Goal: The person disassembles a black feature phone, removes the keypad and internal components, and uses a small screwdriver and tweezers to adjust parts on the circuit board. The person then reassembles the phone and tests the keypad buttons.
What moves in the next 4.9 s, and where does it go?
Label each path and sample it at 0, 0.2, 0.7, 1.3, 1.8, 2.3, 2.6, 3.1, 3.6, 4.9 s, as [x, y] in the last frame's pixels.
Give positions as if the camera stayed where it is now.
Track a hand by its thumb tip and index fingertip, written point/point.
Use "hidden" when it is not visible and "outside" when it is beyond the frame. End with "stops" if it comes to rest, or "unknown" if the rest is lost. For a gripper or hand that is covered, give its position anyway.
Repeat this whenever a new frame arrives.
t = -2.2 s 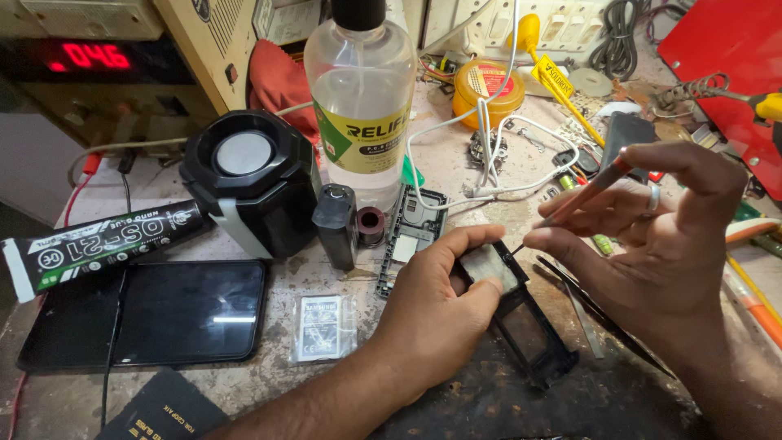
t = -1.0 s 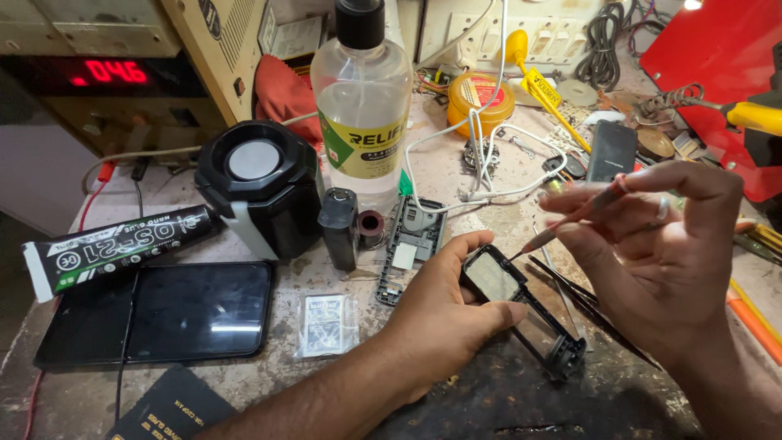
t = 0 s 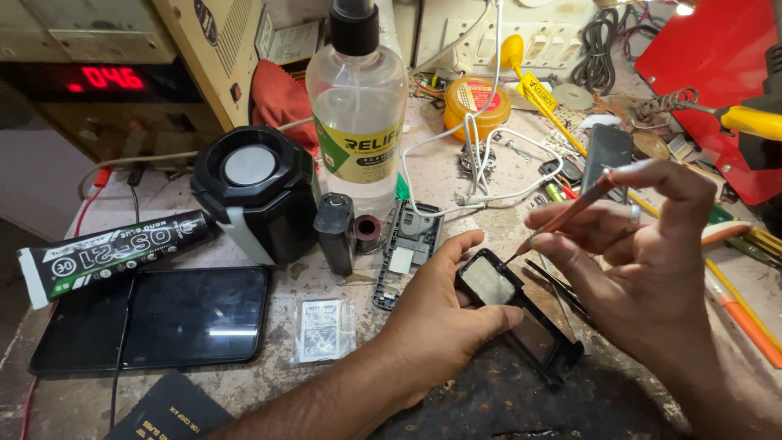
black phone front housing with keypad: [519, 313] [519, 313] [515, 312] [519, 313] [520, 314] [519, 314] [520, 314] [520, 272] [518, 233] [474, 248]
copper-orange precision screwdriver: [565, 216] [567, 217] [562, 221] [564, 219] [567, 221] [565, 217] [568, 218] [656, 185] [616, 200] [634, 186]
green precision screwdriver: [555, 196] [555, 196] [555, 196] [555, 196] [555, 196] [555, 196] [555, 196] [555, 196] [555, 196] [582, 206]
left hand: [520, 316]/[485, 239] [521, 312]/[486, 234] [516, 316]/[480, 236] [518, 315]/[481, 235] [516, 316]/[481, 234] [516, 316]/[481, 233] [519, 315]/[483, 232] [521, 299]/[474, 219] [500, 256]/[469, 226] [495, 285]/[474, 245]
right hand: [549, 237]/[621, 178] [544, 235]/[626, 174] [540, 236]/[619, 182] [545, 231]/[618, 180] [545, 235]/[630, 182] [543, 234]/[618, 179] [538, 235]/[620, 178] [666, 180]/[705, 124] [584, 201]/[578, 177] [575, 221]/[581, 202]

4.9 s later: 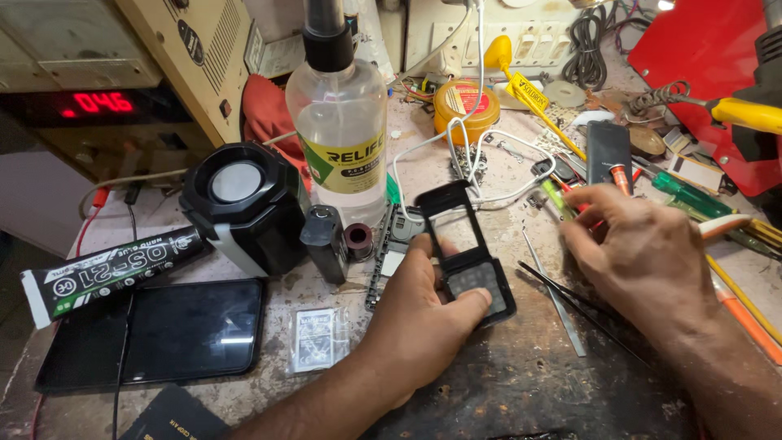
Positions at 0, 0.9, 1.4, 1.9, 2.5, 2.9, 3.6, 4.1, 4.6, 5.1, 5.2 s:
black phone front housing with keypad: [464, 254] [449, 249] [451, 249] [451, 250] [449, 250] [449, 250] [449, 250] [448, 250] [449, 250] [461, 242] [461, 243]
green precision screwdriver: [565, 210] [543, 215] [549, 219] [549, 219] [547, 218] [543, 219] [546, 221] [547, 223] [549, 222] [550, 260] [547, 262]
left hand: [486, 291]/[466, 251] [474, 281]/[455, 238] [488, 282]/[476, 231] [485, 280]/[469, 235] [482, 278]/[467, 232] [480, 280]/[463, 234] [482, 279]/[462, 231] [480, 279]/[458, 229] [479, 281]/[458, 231] [457, 254]/[468, 230] [457, 255]/[468, 231]
right hand: [566, 223]/[572, 203] [542, 232]/[604, 177] [540, 223]/[611, 177] [535, 222]/[603, 179] [532, 230]/[599, 181] [538, 239]/[604, 198] [554, 226]/[613, 193] [541, 226]/[617, 186] [541, 230]/[606, 192] [546, 271]/[636, 224] [545, 275]/[636, 235]

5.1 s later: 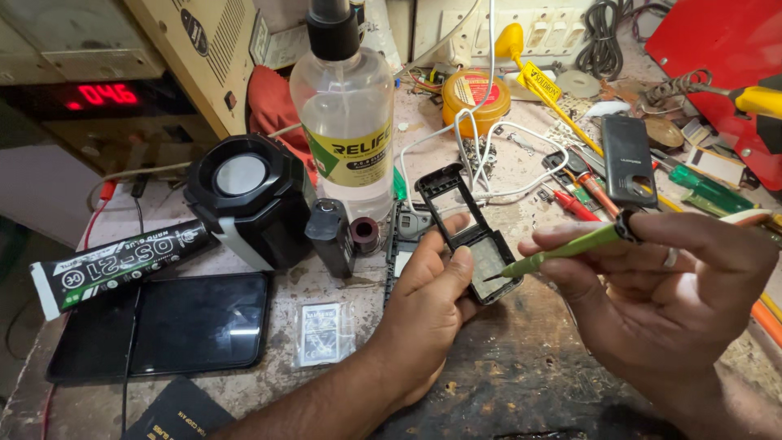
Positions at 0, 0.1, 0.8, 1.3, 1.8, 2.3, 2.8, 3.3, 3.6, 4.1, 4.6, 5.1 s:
black phone front housing with keypad: [467, 235] [467, 235] [464, 235] [459, 231] [500, 203] [522, 205] [524, 196] [472, 210] [494, 210] [497, 208] [488, 202] [490, 201]
green precision screwdriver: [562, 253] [558, 255] [529, 276] [516, 283] [577, 237] [592, 233] [590, 241] [586, 244] [590, 258] [595, 255] [594, 259] [588, 259]
left hand: [463, 247]/[474, 222] [463, 248]/[474, 223] [458, 248]/[472, 222] [453, 241]/[469, 217] [479, 232]/[497, 210] [486, 253]/[496, 214] [518, 267]/[488, 218] [486, 244]/[482, 217] [487, 260]/[489, 204] [487, 264]/[492, 201] [481, 254]/[481, 198] [482, 242]/[485, 199]
right hand: [556, 264]/[654, 214] [555, 268]/[654, 226] [537, 291]/[587, 264] [536, 292]/[517, 273] [521, 265]/[530, 192] [528, 253]/[532, 249] [515, 250]/[543, 212] [532, 248]/[515, 228] [546, 246]/[531, 229] [549, 248]/[527, 223] [552, 248]/[520, 222] [549, 247]/[512, 217]

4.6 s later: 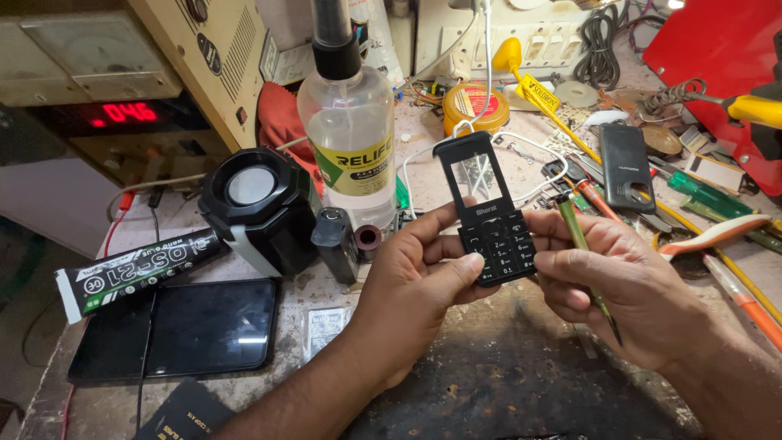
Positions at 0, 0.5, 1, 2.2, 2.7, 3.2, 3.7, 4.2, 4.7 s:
black phone front housing with keypad: [485, 210] [483, 210] [481, 205] [468, 288] [491, 308] [502, 306] [521, 367] [518, 373] [530, 398]
copper-orange precision screwdriver: [596, 202] [596, 202] [596, 202] [596, 202] [596, 202] [577, 272] [558, 291] stops
green precision screwdriver: [588, 265] [583, 265] [577, 250] [539, 264] [550, 286] stops
phone circuit board with screen: [571, 176] [571, 176] [571, 176] [571, 176] [571, 176] [571, 176] [576, 195] [577, 208] [665, 218]
left hand: [477, 260]/[478, 206] [477, 248]/[482, 207] [479, 254]/[479, 209] [411, 215]/[449, 193] [424, 217]/[469, 216] [444, 218]/[466, 208] [487, 273]/[499, 258] [493, 281]/[501, 269] [499, 400]/[489, 329]
right hand: [547, 255]/[516, 230] [544, 254]/[509, 225] [533, 265]/[515, 226] [512, 270]/[526, 246] [579, 244]/[613, 228] [578, 249]/[592, 250] [551, 203]/[585, 171] [563, 206]/[586, 175] [699, 172]/[641, 177]

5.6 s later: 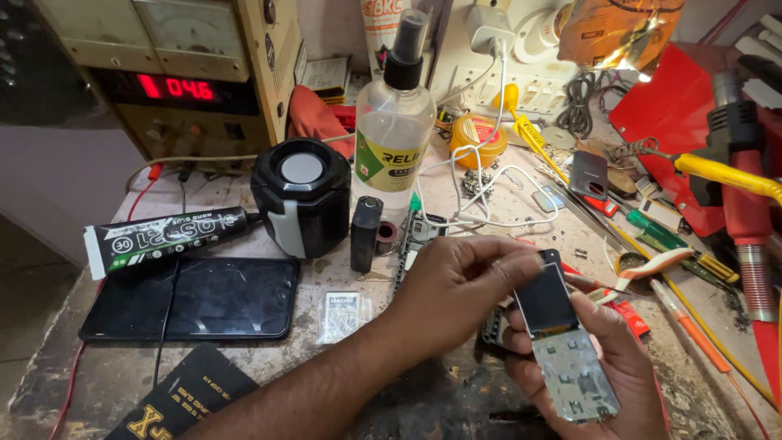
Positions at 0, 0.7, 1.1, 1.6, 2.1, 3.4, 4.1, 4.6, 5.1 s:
black phone front housing with keypad: [495, 332] [495, 332] [495, 332] [495, 332] [546, 354] [540, 338] stops
phone circuit board with screen: [561, 336] [483, 376] [534, 365] [495, 392] [574, 323] [547, 334] [560, 338] stops
left hand: [535, 267]/[537, 262] [528, 249]/[484, 161] [525, 239]/[498, 166] [524, 236]/[490, 163] [504, 366]/[518, 239] [494, 354]/[519, 249] [489, 347]/[522, 249] [488, 347]/[524, 250] [490, 347]/[532, 253]
right hand: [592, 302]/[534, 290] [507, 327]/[467, 295] [568, 335]/[515, 304] [514, 371]/[491, 352] [569, 350]/[571, 312] [533, 361]/[529, 261] [595, 403]/[614, 322] [595, 387]/[596, 338] [594, 394]/[595, 344]

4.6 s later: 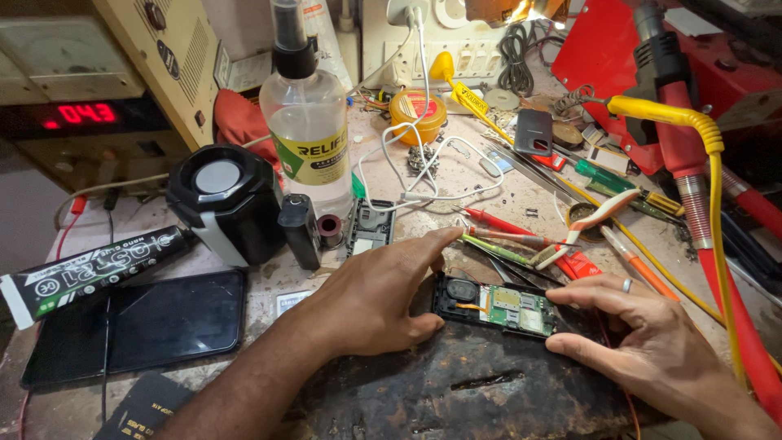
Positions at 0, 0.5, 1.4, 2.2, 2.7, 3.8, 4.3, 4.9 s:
black phone front housing with keypad: [494, 310] [496, 309] [481, 317] [454, 245] [462, 269] [464, 275] [462, 281] [457, 296]
phone circuit board with screen: [500, 306] [500, 304] [483, 310] [452, 239] [460, 261] [463, 268] [461, 275] [455, 287]
left hand: [433, 328]/[455, 224] [433, 328]/[461, 226] [466, 279]/[487, 281] [423, 220]/[445, 205] [435, 229]/[461, 221] [438, 231]/[463, 231] [460, 254]/[465, 232] [461, 262]/[467, 244]
right hand: [549, 346]/[547, 297] [551, 352]/[549, 303] [535, 305]/[511, 227] [453, 252]/[465, 194] [463, 216]/[454, 196] [483, 217]/[471, 188] [480, 235]/[468, 209] [477, 243]/[469, 224]

